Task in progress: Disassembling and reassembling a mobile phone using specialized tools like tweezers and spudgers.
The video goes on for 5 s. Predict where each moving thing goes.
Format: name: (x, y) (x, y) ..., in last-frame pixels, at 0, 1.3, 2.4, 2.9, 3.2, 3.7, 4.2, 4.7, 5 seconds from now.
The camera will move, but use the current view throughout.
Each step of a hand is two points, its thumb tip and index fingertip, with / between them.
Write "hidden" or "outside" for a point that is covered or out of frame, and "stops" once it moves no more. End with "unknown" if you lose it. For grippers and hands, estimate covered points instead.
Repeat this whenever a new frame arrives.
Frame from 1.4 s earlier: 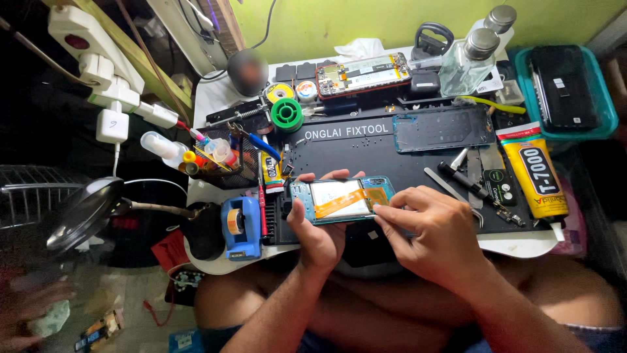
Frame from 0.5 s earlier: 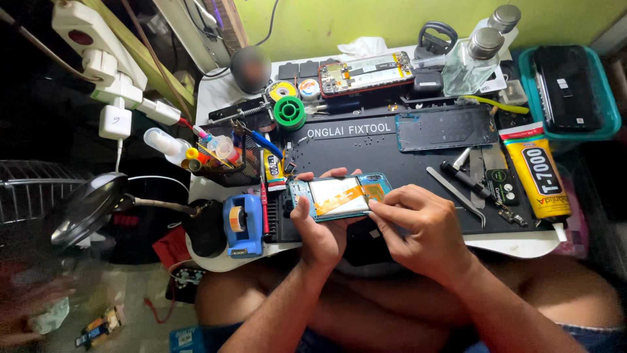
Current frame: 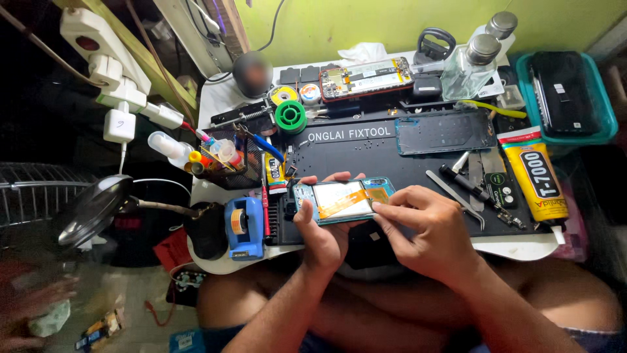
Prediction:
right hand: (378, 211)/(372, 214) (382, 221)/(377, 214) (391, 219)/(382, 220) (392, 218)/(385, 221) (386, 222)/(384, 222) (384, 221)/(383, 226) (383, 225)/(381, 227) (378, 230)/(382, 230) (383, 222)/(379, 231)

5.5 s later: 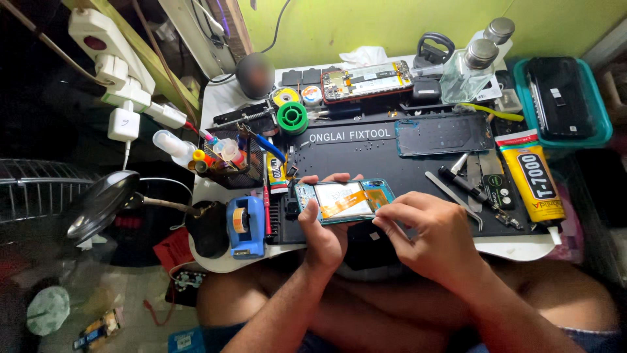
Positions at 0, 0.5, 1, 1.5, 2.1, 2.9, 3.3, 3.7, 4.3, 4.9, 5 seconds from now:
thin metal pry tool: (377, 219) (373, 220) (372, 220) (372, 222) (373, 225) (382, 227) (377, 238) (365, 228) (370, 215) (377, 205) (377, 204)
left hand: (306, 200)/(315, 179) (309, 200)/(317, 179) (306, 199)/(316, 178) (311, 200)/(320, 178) (312, 199)/(323, 179) (318, 201)/(327, 180) (320, 212)/(327, 182) (321, 212)/(330, 187) (315, 208)/(328, 182) (309, 204)/(326, 180) (311, 204)/(327, 180)
right hand: (379, 215)/(378, 220) (379, 216)/(376, 223) (379, 215)/(376, 223) (380, 216)/(376, 223) (379, 220)/(375, 228) (375, 222)/(367, 212) (372, 228)/(364, 213) (377, 234)/(365, 211) (376, 226)/(370, 207) (382, 218)/(375, 193) (381, 216)/(374, 193)

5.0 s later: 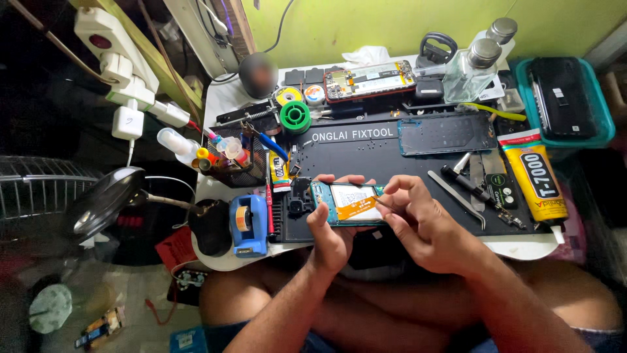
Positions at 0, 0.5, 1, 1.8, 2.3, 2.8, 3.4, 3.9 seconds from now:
opened teal phone with white battery and orange flex cable: (356, 204) (370, 199) (370, 198) (369, 199) stops
thin metal pry tool: (382, 203) (414, 182) (472, 162) (461, 158) (464, 155) hidden hidden hidden
left hand: (315, 203)/(331, 180) (340, 193)/(339, 171) (345, 189)/(342, 170) (344, 191)/(344, 173) (342, 191)/(344, 173) (337, 191)/(343, 173) (299, 198)/(331, 176) (295, 199)/(332, 175)
right hand: (385, 215)/(379, 192) (413, 201)/(404, 164) (458, 169)/(466, 156) (464, 163)/(461, 162) (467, 155)/(462, 158) (452, 172)/(460, 160) (464, 177)/(470, 150) (429, 198)/(423, 179)

